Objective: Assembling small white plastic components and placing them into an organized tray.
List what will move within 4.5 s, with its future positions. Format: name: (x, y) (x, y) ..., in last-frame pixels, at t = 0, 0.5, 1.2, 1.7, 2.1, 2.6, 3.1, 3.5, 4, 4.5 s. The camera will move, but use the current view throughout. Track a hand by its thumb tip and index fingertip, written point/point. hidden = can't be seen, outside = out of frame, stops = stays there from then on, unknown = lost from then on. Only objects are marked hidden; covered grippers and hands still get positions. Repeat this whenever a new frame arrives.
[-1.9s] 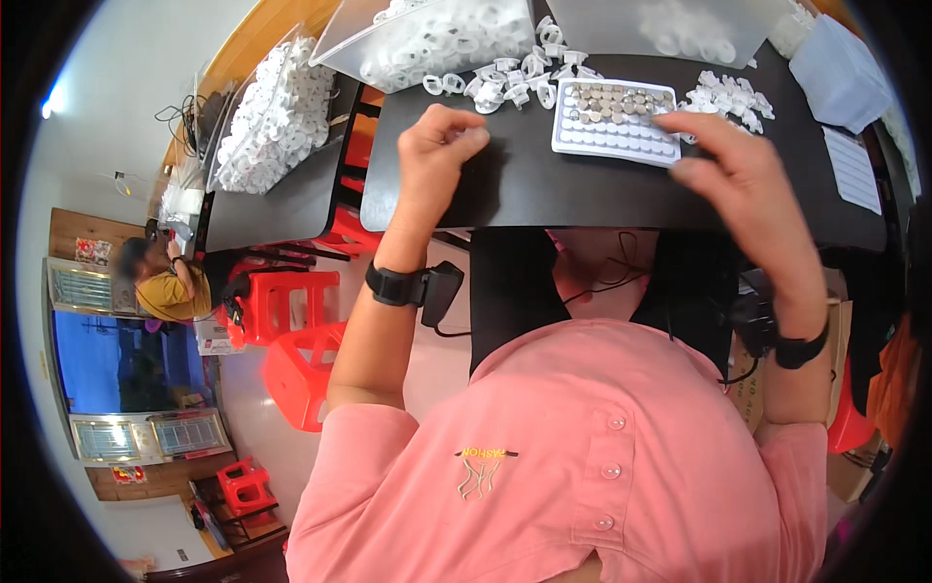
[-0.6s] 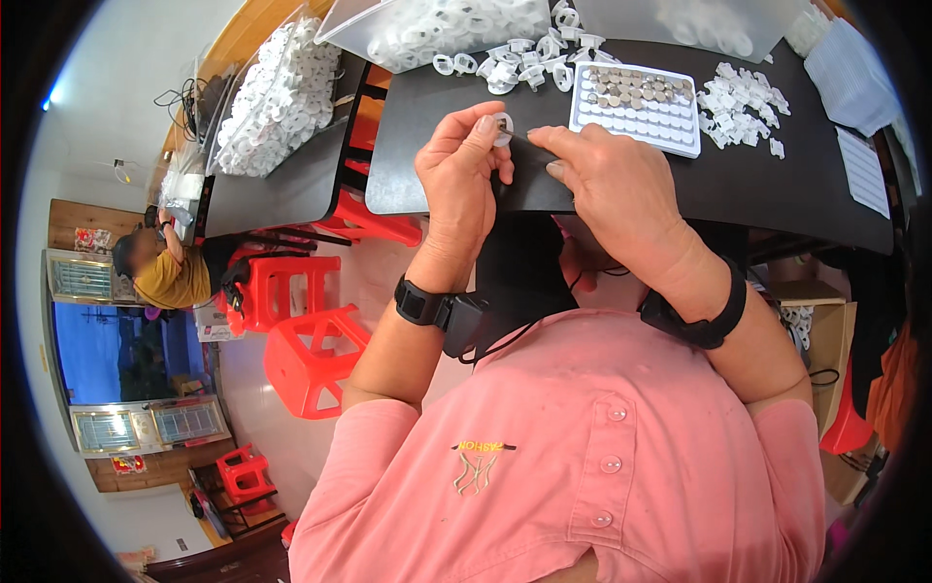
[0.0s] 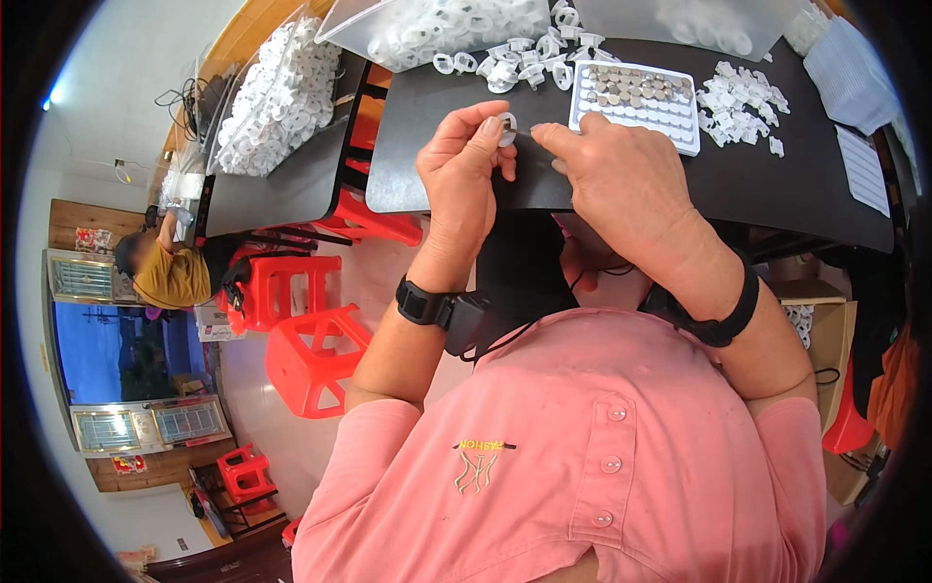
white plastic LED ring: (505, 128) (493, 125) (489, 125) (497, 131) (496, 123) (493, 118) (450, 103) (499, 120) (500, 122) (517, 123)
black-handled pointed tool: (526, 137) (512, 131) (506, 136) (527, 144) (526, 143) (529, 140) (772, 72) (796, 81) stops
left hand: (493, 119)/(500, 107) (477, 112)/(488, 104) (466, 115)/(485, 103) (481, 123)/(494, 110) (481, 110)/(493, 102) (476, 102)/(487, 98) (462, 113)/(458, 89) (498, 130)/(489, 97) (502, 126)/(497, 114) (512, 119)/(500, 118)
right hand: (571, 168)/(551, 137) (555, 168)/(548, 141) (551, 159)/(536, 149) (548, 145)/(525, 117) (545, 160)/(535, 141) (549, 160)/(539, 144) (768, 89)/(758, 57) (816, 107)/(807, 71) (812, 110)/(811, 76) (759, 148)/(762, 141)

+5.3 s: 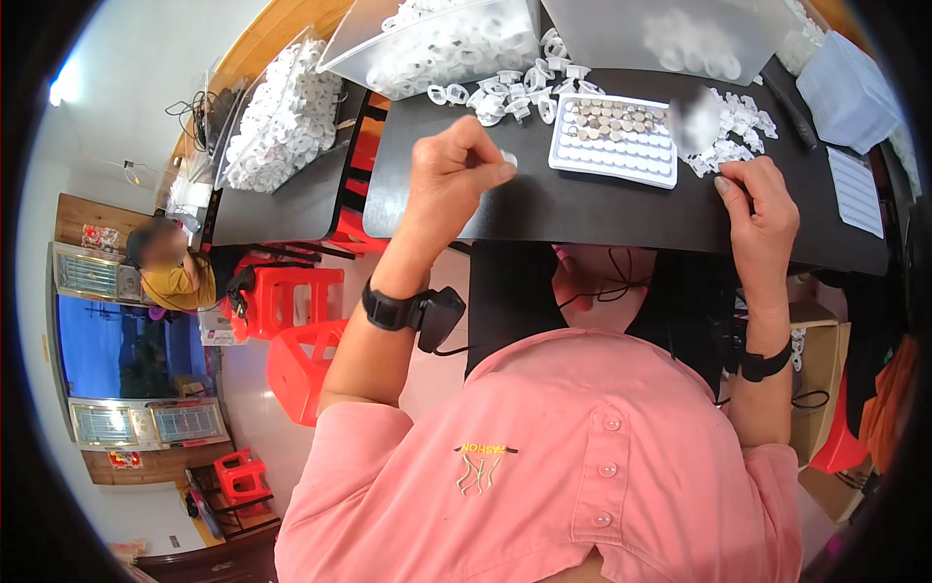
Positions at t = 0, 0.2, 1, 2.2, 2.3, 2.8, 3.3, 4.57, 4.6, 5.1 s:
white plastic LED ring: (507, 160) (509, 173) (568, 200) hidden hidden hidden hidden hidden hidden hidden
white plastic LED ring: hidden hidden hidden (521, 104) (513, 107) (574, 189) (584, 210) (592, 215) (593, 214) (572, 196)
left hand: (509, 170)/(494, 168) (501, 165)/(493, 160) (535, 178)/(551, 173) (526, 119)/(516, 105) (523, 124)/(514, 110) (576, 212)/(572, 183) (553, 194)/(582, 187) (587, 233)/(588, 203) (587, 232)/(587, 203) (560, 206)/(567, 176)
right hand: (728, 183)/(733, 176) (731, 184)/(733, 176) (571, 207)/(565, 191) (721, 192)/(725, 185) (724, 193)/(728, 187) (604, 185)/(603, 162) (602, 198)/(596, 160) (604, 215)/(599, 206) (604, 215)/(599, 208) (619, 181)/(622, 183)

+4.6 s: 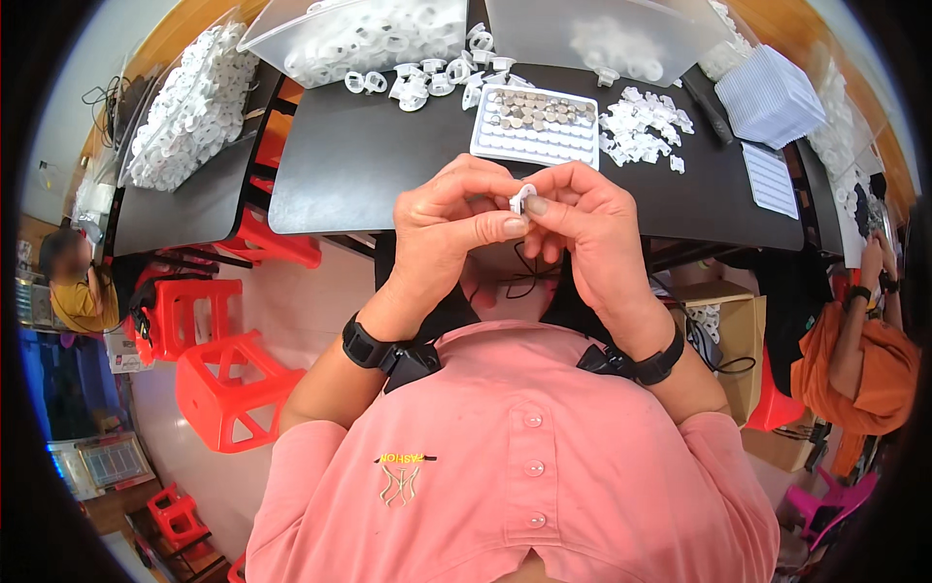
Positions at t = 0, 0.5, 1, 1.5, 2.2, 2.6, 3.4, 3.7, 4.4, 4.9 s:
white plastic LED ring: (523, 198) (502, 180) (462, 147) (460, 146) (457, 138) (450, 135) (461, 145) (459, 146) (467, 144) (459, 135)
silver button battery: hidden hidden hidden hidden hidden (416, 234) (465, 149) hidden hidden hidden
left hand: (517, 216)/(517, 187) (489, 190)/(496, 160) (435, 146)/(465, 127) (434, 142)/(460, 127) (431, 135)/(453, 118) (424, 132)/(444, 118) (435, 139)/(460, 122) (439, 140)/(462, 125) (444, 135)/(469, 124) (427, 127)/(458, 107)
right hand: (534, 198)/(528, 193) (547, 167)/(550, 169) (547, 122)/(548, 121) (562, 118)/(559, 122) (473, 199)/(464, 186) (426, 227)/(419, 223) (476, 151)/(476, 147) (467, 150)/(475, 148) (477, 142)/(482, 144) (549, 116)/(547, 116)

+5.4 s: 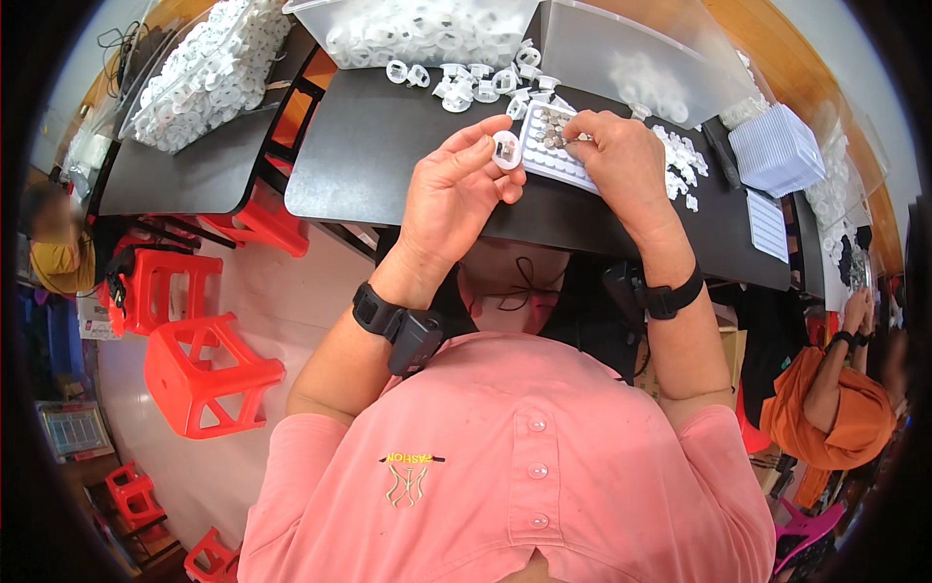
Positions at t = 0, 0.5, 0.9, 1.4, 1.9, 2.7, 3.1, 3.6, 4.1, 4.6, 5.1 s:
white plastic LED ring: (505, 149) (508, 149) (507, 150) (504, 146) (499, 151) (514, 153) (518, 160) (518, 162) (515, 167) (508, 169) (502, 165)
small white plastic cover: (692, 203) (692, 203) (692, 203) (692, 203) (692, 203) (692, 203) (692, 203) (692, 203) (692, 203) (694, 218) (691, 235)
silver button battery: hidden (541, 139) (510, 150) hidden hidden hidden hidden hidden hidden hidden hidden
left hand: (483, 137)/(507, 121) (487, 139)/(507, 134) (487, 140)/(508, 133) (487, 136)/(506, 133) (480, 140)/(501, 136) (512, 167)/(516, 134) (528, 177)/(523, 142) (533, 182)/(529, 149) (513, 181)/(515, 145) (502, 177)/(509, 143) (492, 173)/(506, 139)
right hand: (575, 138)/(576, 140) (549, 141)/(549, 134) (519, 154)/(524, 155) (516, 148)/(523, 146) (508, 149)/(519, 149) (532, 159)/(538, 162) (535, 161)/(537, 163) (538, 163)/(543, 166) (552, 189)/(553, 181) (707, 227)/(708, 222) (694, 265)/(701, 248)

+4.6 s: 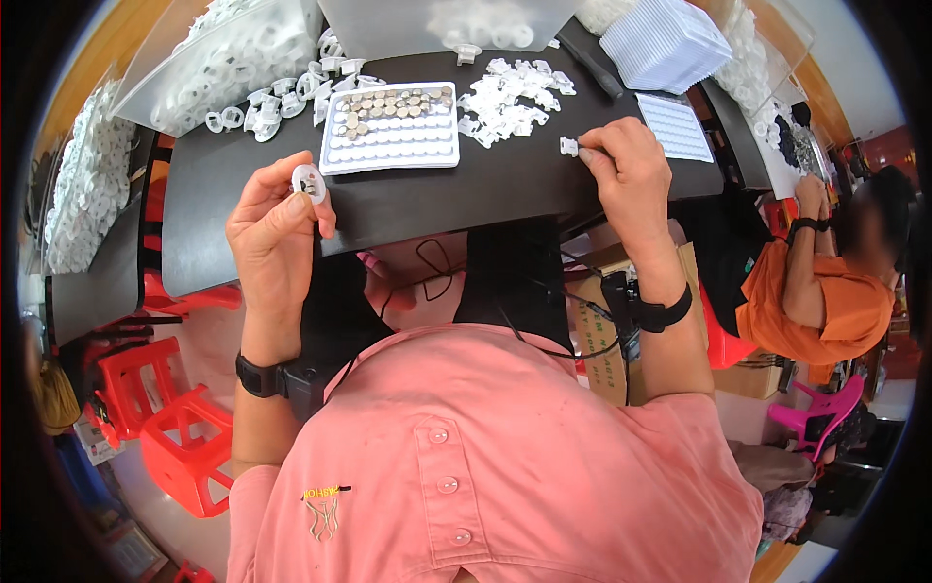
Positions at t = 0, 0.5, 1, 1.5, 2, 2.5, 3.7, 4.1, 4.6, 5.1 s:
small white plastic cover: (569, 146) (568, 167) (492, 158) (302, 164) hidden hidden hidden hidden hidden hidden
left hand: (298, 197)/(306, 154) (289, 197)/(300, 152) (269, 181)/(292, 156) (267, 167)/(295, 148) (277, 169)/(300, 152) (282, 168)/(303, 152) (314, 118)/(282, 87) (335, 111)/(297, 71) (333, 125)/(322, 98) (275, 183)/(251, 130)
right hand: (589, 151)/(587, 145) (581, 201)/(584, 178) (507, 157)/(510, 155) (308, 159)/(314, 162) (307, 172)/(320, 165) (301, 173)/(299, 167) outside outside (437, 161)/(436, 156) (437, 191)/(438, 184)

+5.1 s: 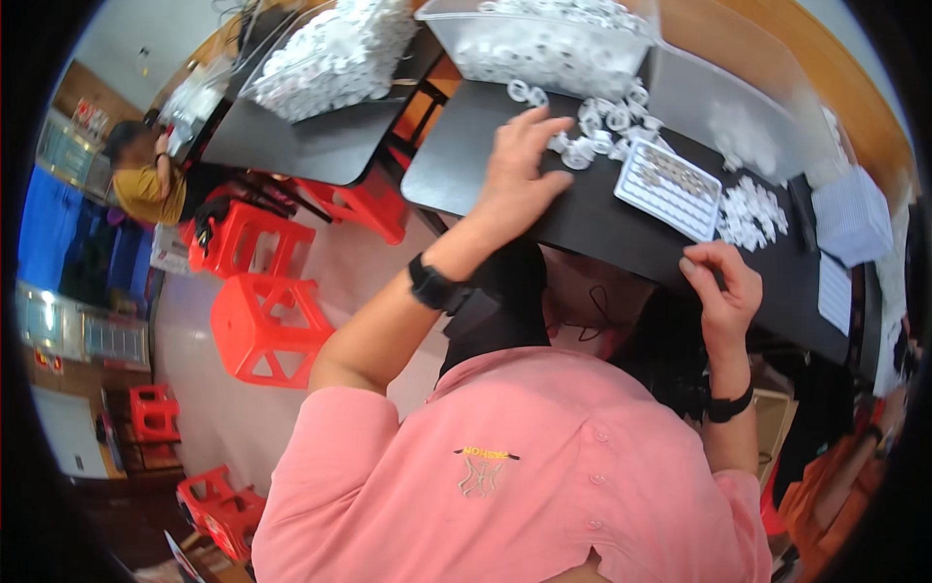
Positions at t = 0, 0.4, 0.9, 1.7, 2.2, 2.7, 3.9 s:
white plastic LED ring: hidden hidden (610, 195) (610, 195) (603, 199) (627, 219) (651, 245)
left hand: (562, 177)/(567, 124) (593, 180)/(606, 134) (587, 186)/(604, 151) (587, 193)/(596, 175) (597, 206)/(608, 190) (617, 200)/(614, 201) (644, 235)/(655, 226)
right hand: (690, 261)/(694, 257) (697, 263)/(700, 257) (693, 266)/(697, 258) (693, 268)/(698, 260) (693, 265)/(698, 258) (694, 265)/(699, 256) (666, 242)/(672, 245)

